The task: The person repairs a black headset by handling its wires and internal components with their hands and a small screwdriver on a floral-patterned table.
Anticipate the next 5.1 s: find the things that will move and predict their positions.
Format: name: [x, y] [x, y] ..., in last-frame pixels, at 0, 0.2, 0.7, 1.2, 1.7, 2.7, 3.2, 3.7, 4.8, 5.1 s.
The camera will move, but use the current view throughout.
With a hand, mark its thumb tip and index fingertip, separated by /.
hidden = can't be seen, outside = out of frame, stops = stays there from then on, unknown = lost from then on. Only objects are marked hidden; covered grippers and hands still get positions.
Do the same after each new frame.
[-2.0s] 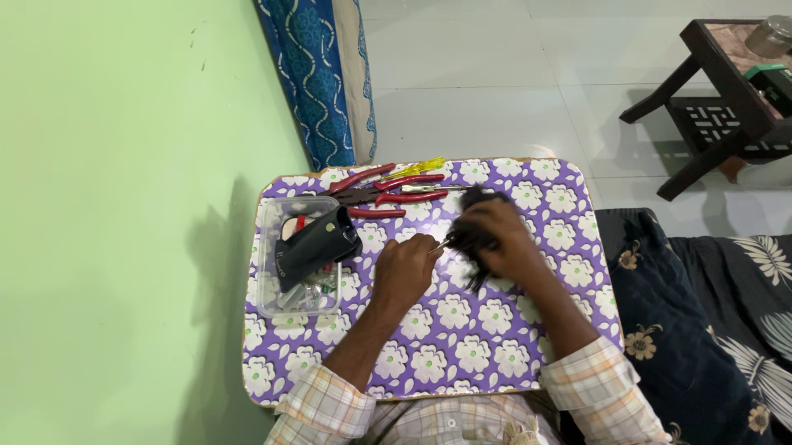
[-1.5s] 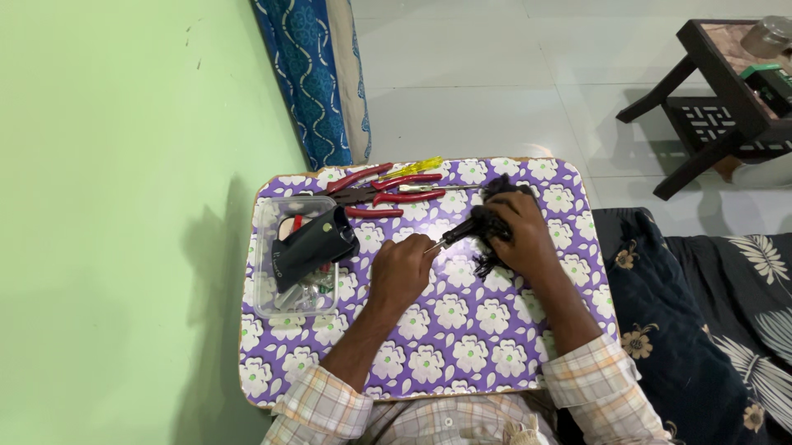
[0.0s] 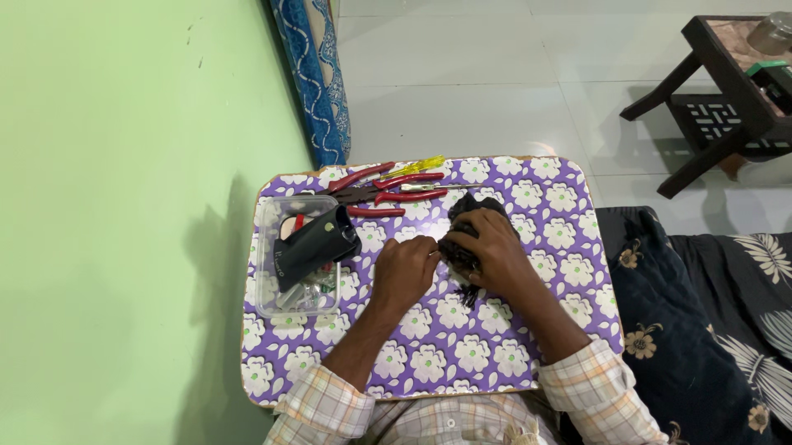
black frayed cloth: [468, 241] [469, 240] [472, 240] [499, 219] [477, 229] [462, 249] [475, 236] [470, 237] [487, 237] [470, 250]
black-handled screwdriver: [438, 252] [441, 254] [450, 244] [456, 234] [448, 238] [448, 243] [448, 245] stops
right hand: [457, 268]/[449, 237] [452, 266]/[452, 238] [467, 261]/[464, 246] [497, 232]/[490, 202] [482, 244]/[474, 203] [460, 263]/[449, 234] [474, 244]/[471, 215] [476, 248]/[469, 219] [487, 237]/[487, 215] [461, 263]/[448, 241]

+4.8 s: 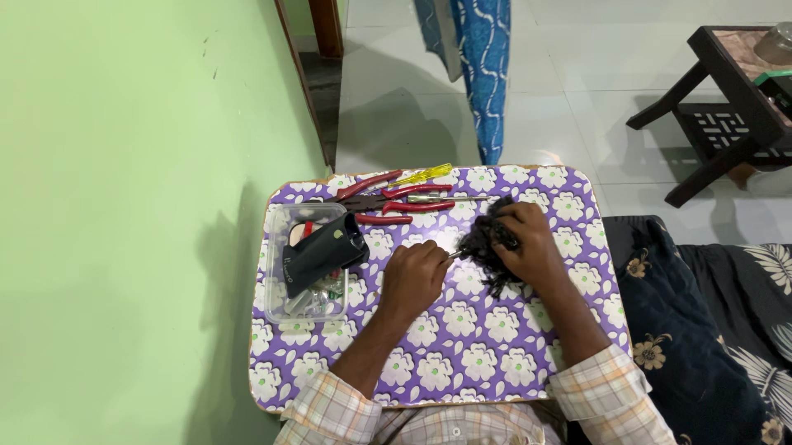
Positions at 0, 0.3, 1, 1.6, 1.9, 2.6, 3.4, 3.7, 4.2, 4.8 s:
black frayed cloth: [494, 242] [477, 256] [475, 249] [479, 244] [493, 241] [489, 242] [503, 237] [476, 254] [499, 237] [499, 237]
black-handled screwdriver: [457, 253] [455, 254] [451, 256] [451, 253] [458, 252] [457, 254] [459, 240] [449, 231] [452, 235] [466, 169]
left hand: [449, 261]/[442, 265] [445, 262]/[440, 264] [452, 261]/[443, 260] [450, 261]/[444, 252] [449, 262]/[437, 264] [451, 263]/[438, 265] [444, 249]/[435, 253] [438, 242]/[428, 250] [427, 232]/[431, 237] [355, 240]/[326, 201]
right hand: [494, 242]/[494, 221] [468, 268]/[455, 246] [477, 248]/[477, 220] [472, 244]/[477, 221] [489, 232]/[489, 218] [485, 233]/[491, 212] [500, 228]/[503, 207] [480, 263]/[470, 233] [471, 236]/[470, 218] [485, 180]/[490, 164]

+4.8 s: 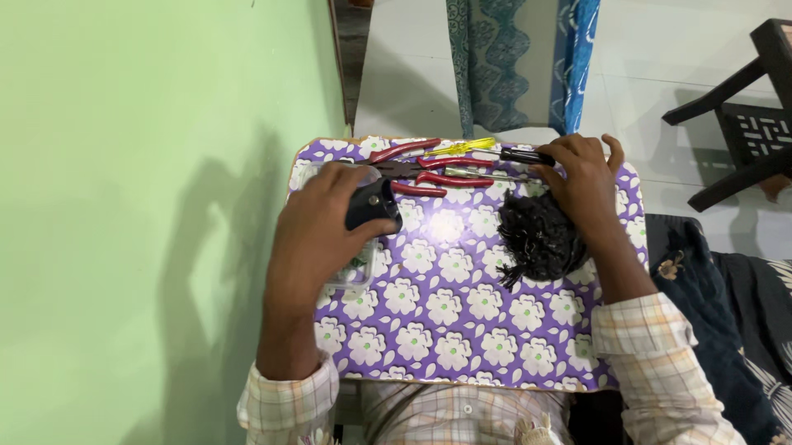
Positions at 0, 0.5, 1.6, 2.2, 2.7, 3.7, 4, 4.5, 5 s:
black frayed cloth: [541, 235] [541, 235] [541, 235] [541, 235] [552, 233] [562, 225] [576, 224] [539, 254] [546, 248]
silver open-ended wrench: hidden hidden hidden [553, 204] [500, 223] [496, 243] [499, 249] stops
left hand: [397, 217]/[371, 169] [369, 248]/[359, 177] [365, 243]/[358, 186] [484, 239]/[466, 183] [492, 240]/[476, 237] [493, 256]/[474, 252] [486, 265]/[480, 252] [489, 268]/[486, 244] [486, 269]/[473, 245]
right hand: [533, 169]/[541, 153] [523, 165]/[530, 143] [399, 208]/[394, 195] [594, 193]/[598, 185] [530, 231]/[548, 209] [541, 228]/[560, 201] [565, 233]/[588, 196] [530, 256]/[532, 225] [545, 252]/[550, 223]

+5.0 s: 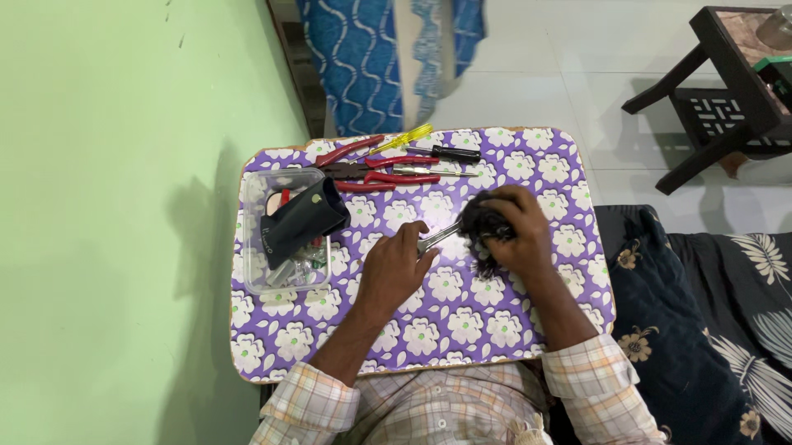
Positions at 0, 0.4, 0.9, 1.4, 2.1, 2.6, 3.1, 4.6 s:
black frayed cloth: [486, 225] [481, 225] [478, 223] [479, 222] [482, 223] [463, 245] [483, 227] [456, 250]
silver open-ended wrench: [442, 235] [441, 238] [442, 240] [441, 234] [445, 235] [429, 251] [445, 237] hidden
left hand: [436, 254]/[421, 232] [433, 256]/[434, 229] [444, 268]/[442, 227] [444, 259]/[435, 228] [445, 265]/[440, 229] [442, 260]/[433, 233] stops
right hand: [487, 229]/[485, 201] [469, 219]/[471, 205] [461, 231]/[467, 198] [475, 229]/[479, 190] [476, 231]/[478, 198] [462, 252]/[450, 224] [477, 228]/[475, 201] [455, 259]/[450, 234]

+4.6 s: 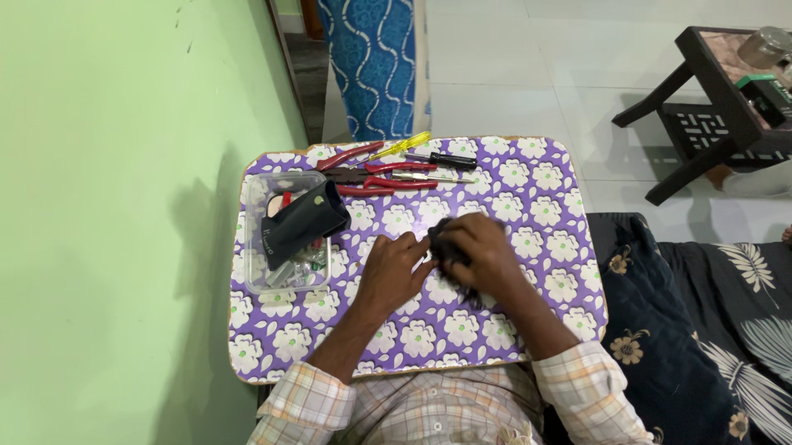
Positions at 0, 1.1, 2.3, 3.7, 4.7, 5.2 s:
black frayed cloth: [453, 252] [454, 255] [472, 236] [475, 246] [468, 242] [461, 245]
right hand: [451, 263]/[446, 238] [449, 271]/[449, 250] [469, 239]/[474, 210] [474, 240]/[469, 222] [463, 240]/[462, 217] [463, 276]/[445, 239]

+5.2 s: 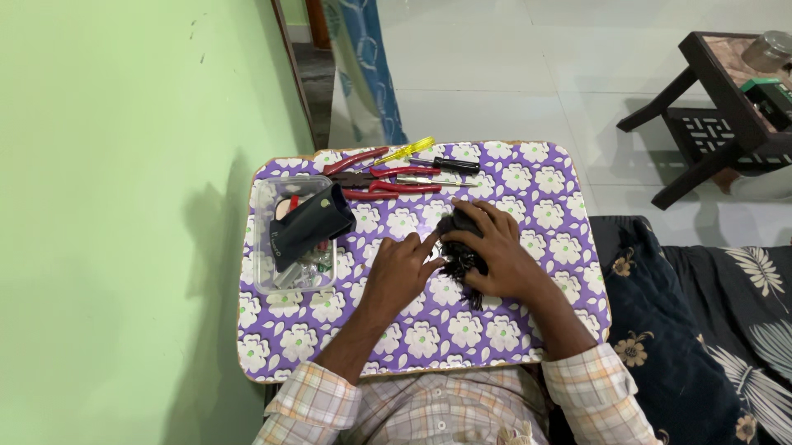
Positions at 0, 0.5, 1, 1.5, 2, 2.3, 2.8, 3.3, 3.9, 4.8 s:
black frayed cloth: [465, 246] [477, 242] [484, 232] [456, 252] [485, 230] [470, 234] [459, 240] [455, 241] [483, 223] [455, 246]
silver open-ended wrench: [436, 250] [442, 243] [449, 237] [449, 238] [450, 239] [439, 249] [434, 252] [431, 253] [452, 240] [432, 254]
right hand: [467, 277]/[450, 240] [490, 273]/[459, 224] [490, 240]/[474, 221] [463, 266]/[447, 250] [493, 230]/[482, 212] [480, 242]/[470, 208] [472, 247]/[460, 223] [469, 255]/[446, 229] [490, 235]/[480, 218] [468, 256]/[451, 248]

